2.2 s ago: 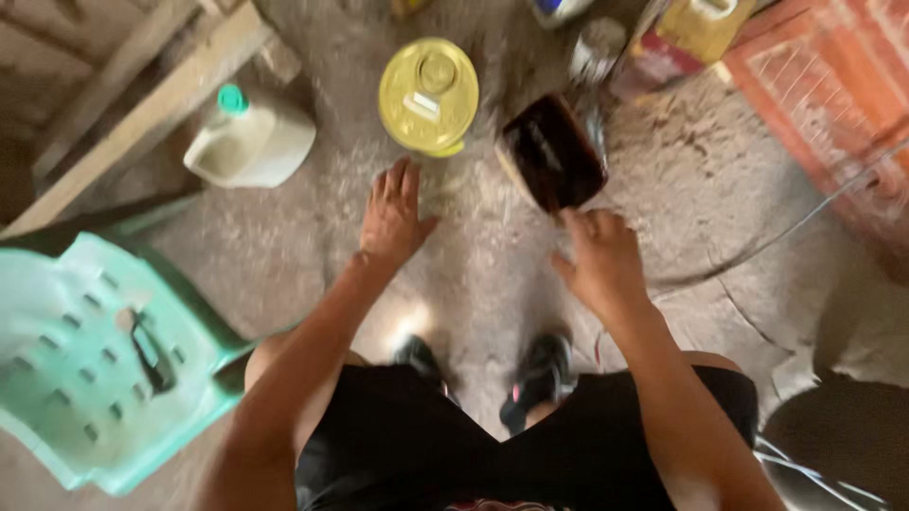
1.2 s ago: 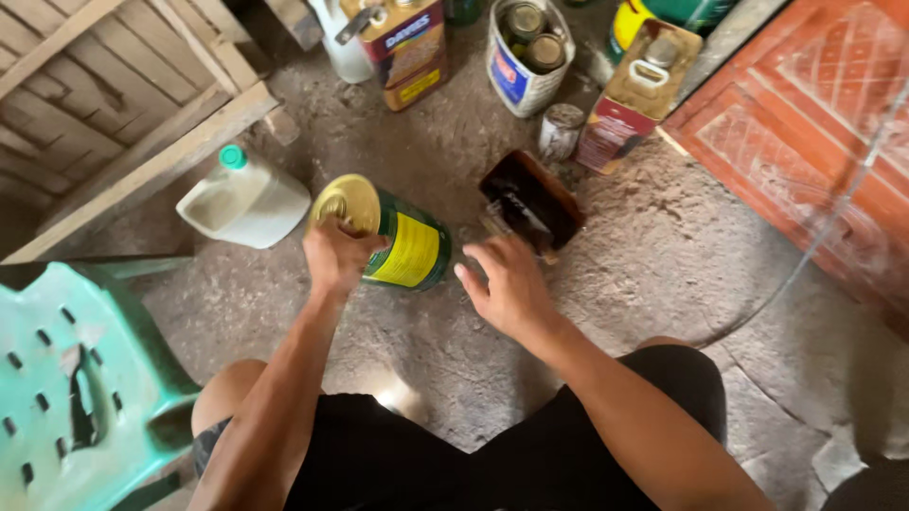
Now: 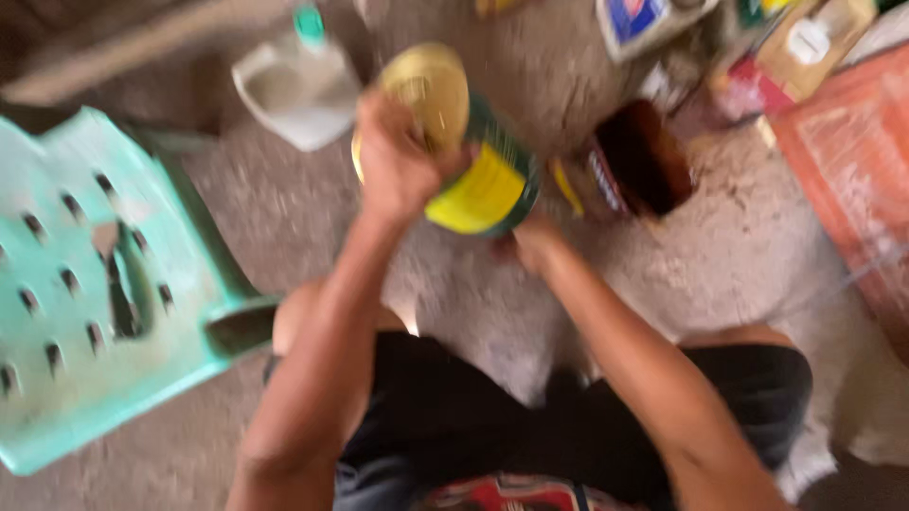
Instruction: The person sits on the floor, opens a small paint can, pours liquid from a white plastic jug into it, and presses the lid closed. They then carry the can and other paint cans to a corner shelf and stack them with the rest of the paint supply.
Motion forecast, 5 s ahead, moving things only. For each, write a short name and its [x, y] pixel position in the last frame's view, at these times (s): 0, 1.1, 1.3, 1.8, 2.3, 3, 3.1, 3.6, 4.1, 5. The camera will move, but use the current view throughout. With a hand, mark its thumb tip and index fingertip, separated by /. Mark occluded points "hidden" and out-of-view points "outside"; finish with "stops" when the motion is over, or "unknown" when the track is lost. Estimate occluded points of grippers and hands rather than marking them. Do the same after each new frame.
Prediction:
round green paint can with gold top: [447, 145] [467, 174] [472, 170] [462, 188] stops
open rectangular Davies tin: [628, 163] [611, 156] [593, 128] [549, 88] [571, 122] stops
dark-handled putty knife: [118, 278] [118, 278] [118, 278] [118, 278] [88, 259] [500, 180] [542, 194] [578, 197] [605, 154] [532, 200]
left hand: [470, 154]/[414, 120] [454, 177]/[455, 147] [466, 168]/[457, 145] [456, 151]/[454, 123] [106, 275]/[66, 288] [482, 171]/[468, 167] [519, 187]/[508, 179] [534, 220]/[537, 197] [478, 200]/[470, 158] [480, 196]/[484, 184]
right hand: [496, 199]/[490, 200] [660, 163]/[663, 170] [643, 139]/[643, 149] [593, 70]/[598, 68] [603, 182]/[611, 156] [557, 182]/[540, 180] [548, 183]/[527, 201] [527, 196]/[531, 194] [570, 175]/[568, 160] [543, 203]/[547, 206]

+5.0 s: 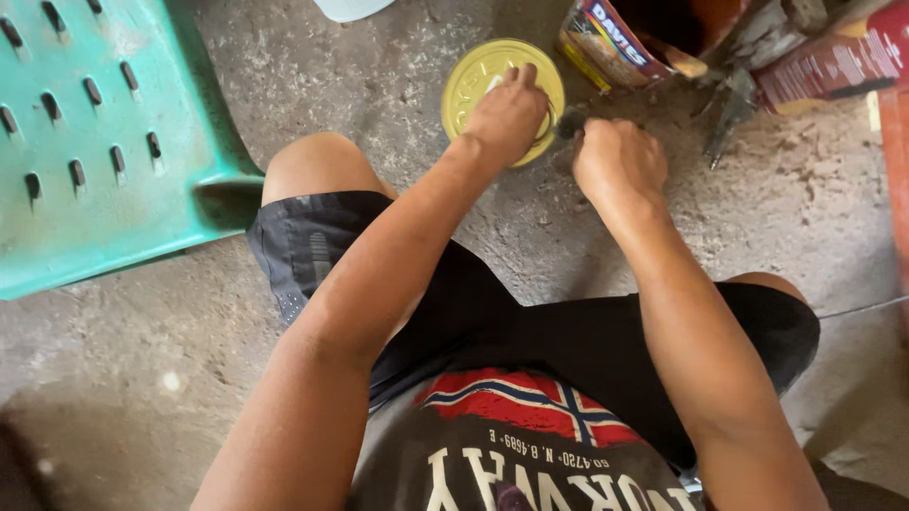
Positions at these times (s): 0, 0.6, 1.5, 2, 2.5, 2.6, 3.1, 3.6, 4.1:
dark-handled putty knife: [577, 131] [576, 134] [569, 143] [573, 142] [630, 164] [636, 188] [646, 222] [641, 247] [641, 247]
small round metal cap: hidden hidden hidden [537, 115] [582, 99] [618, 146] [592, 216] stops
mint green plastic chair: [99, 135] [99, 135] [99, 135] [99, 135] [99, 135] [99, 135] [99, 135] [99, 135] [59, 124]
left hand: [519, 119]/[528, 107] [525, 130]/[535, 123] [521, 125]/[531, 113] [519, 135]/[532, 96] [581, 132]/[582, 78] [616, 171]/[614, 125] [592, 223]/[585, 197] [475, 47]/outside [213, 81]/[109, 10]
right hand: [587, 140]/[590, 145] [582, 142]/[593, 147] [576, 157]/[577, 160] [564, 145]/[566, 148] [627, 170]/[621, 156] [634, 192]/[634, 186] [650, 223]/[658, 216] [630, 99]/[721, 46] [547, 196]/[540, 169]

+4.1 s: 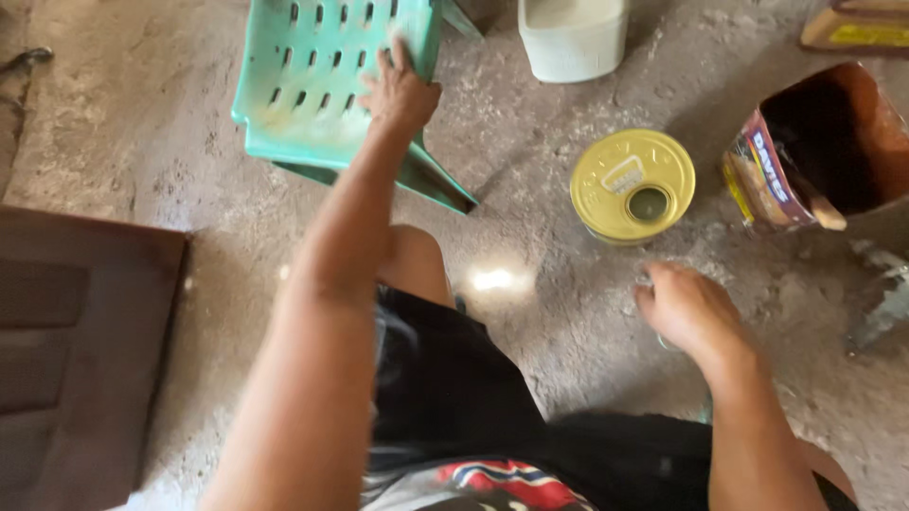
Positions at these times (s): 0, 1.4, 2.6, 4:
round green paint can with gold top: [632, 186] [655, 206] [605, 195] [609, 201]
open rectangular Davies tin: [815, 149] [834, 173] [738, 139] [738, 139]
wooden stirring stick: [815, 206] hidden [762, 181] [651, 212]
mint green plastic chair: [338, 78] [290, 120] stops
left hand: [434, 90]/[402, 28] [656, 186]/[651, 184] [630, 186]/[620, 197] [617, 194]/[606, 209]
right hand: [640, 290]/[647, 266] [810, 233]/[831, 225] [797, 190]/[797, 189] [635, 210]/[647, 203]

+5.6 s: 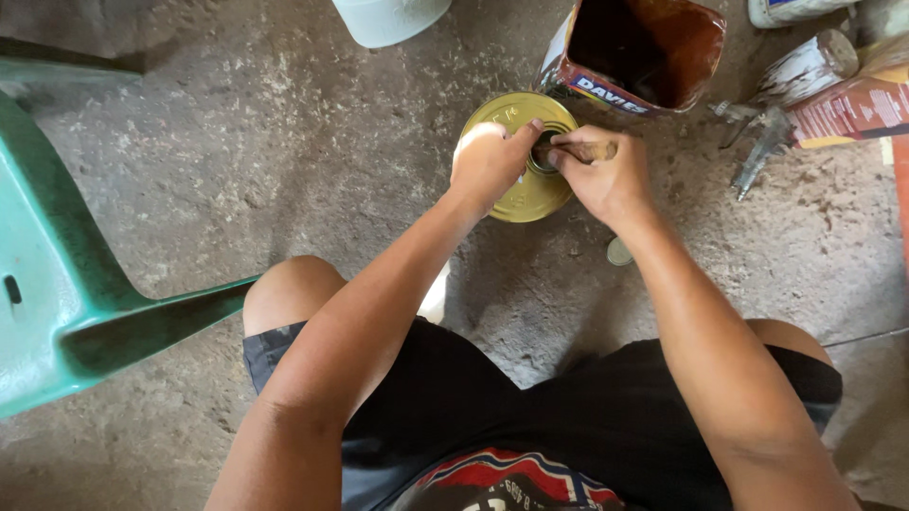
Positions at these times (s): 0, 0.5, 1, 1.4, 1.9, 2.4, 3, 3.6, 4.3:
wooden stirring stick: [582, 149] [598, 143] [585, 148] [586, 150] [599, 140] [587, 155] [588, 155] [596, 141] [581, 142]
left hand: [537, 123]/[520, 169] [536, 129]/[525, 147] [536, 128]/[521, 151] [535, 128]/[521, 148] [536, 127]/[522, 145] [538, 123]/[532, 156] [537, 123]/[524, 162] [537, 128]/[524, 164] [494, 68]/[480, 106]
right hand: [558, 151]/[560, 140] [568, 142]/[571, 139] [562, 146]/[562, 132] [560, 149]/[561, 140] [576, 137]/[576, 129] [564, 161]/[560, 151] [568, 143]/[567, 139] [574, 139]/[576, 132] [562, 133]/[562, 128]

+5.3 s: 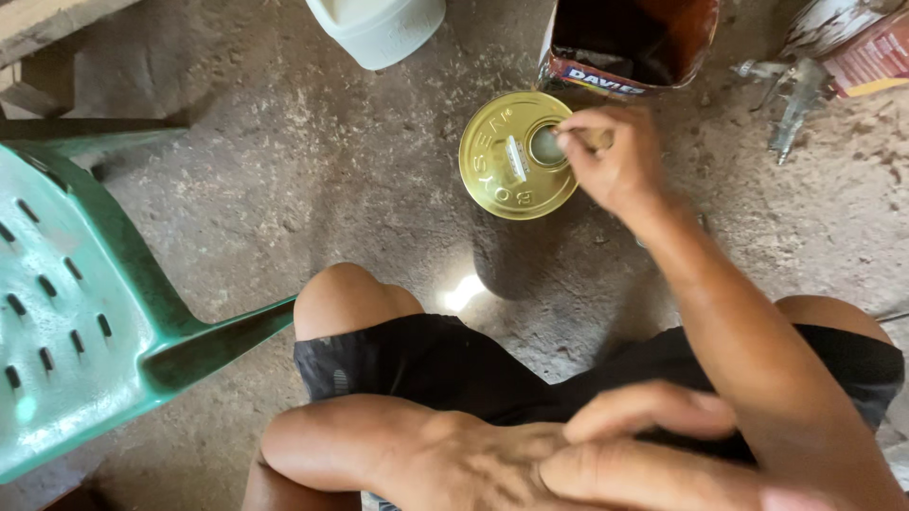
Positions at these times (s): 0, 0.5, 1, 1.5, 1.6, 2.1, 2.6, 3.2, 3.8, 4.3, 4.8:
wooden stirring stick: [585, 138] [578, 143] [601, 124] [589, 135] [602, 129] [591, 129] [600, 128] [585, 136] [597, 128] [589, 137] [604, 123]
left hand: [643, 502]/[726, 423] [508, 87]/[472, 84] [527, 96]/[494, 91] [525, 96]/[495, 91] [525, 95]/[495, 92] [525, 96]/[497, 92] [528, 93]/[494, 86] [528, 95]/[498, 93] stops
right hand: [558, 139]/[557, 132] [557, 144]/[556, 134] [573, 127]/[573, 121] [563, 143]/[561, 133] [574, 136]/[574, 132] [569, 132]/[568, 120] [573, 139]/[570, 135] [564, 138]/[560, 129] [574, 129]/[571, 119] [564, 148]/[562, 142] [579, 125]/[575, 119]

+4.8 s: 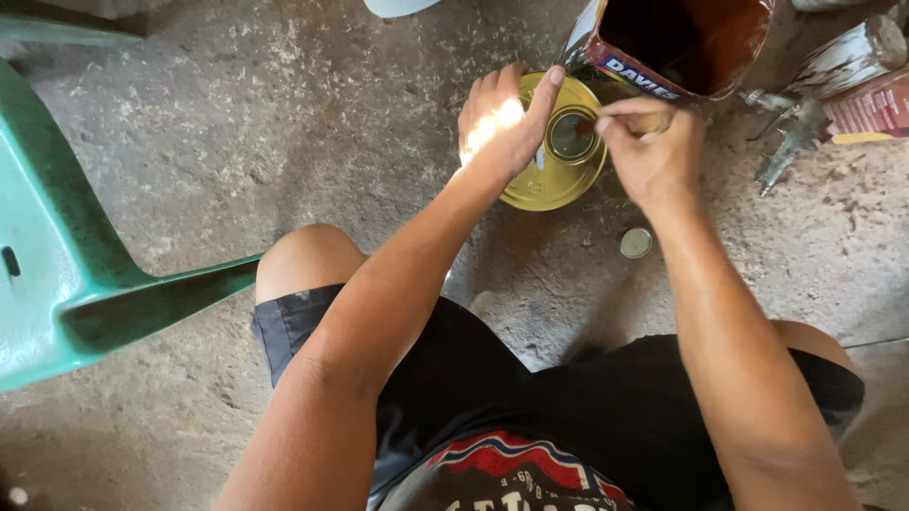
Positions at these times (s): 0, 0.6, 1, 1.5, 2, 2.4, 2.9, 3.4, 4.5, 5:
wooden stirring stick: [626, 124] [622, 131] [636, 125] [612, 132] [621, 132] [628, 125] [620, 123] [613, 133] [635, 118] [608, 131]
right hand: [601, 120]/[598, 113] [594, 138]/[593, 131] [599, 128]/[600, 117] [588, 132]/[591, 115] [590, 143]/[590, 131] [595, 134]/[597, 125] [595, 124]/[598, 110] [583, 139]/[584, 131] [602, 121]/[600, 114] [585, 132]/[585, 121]

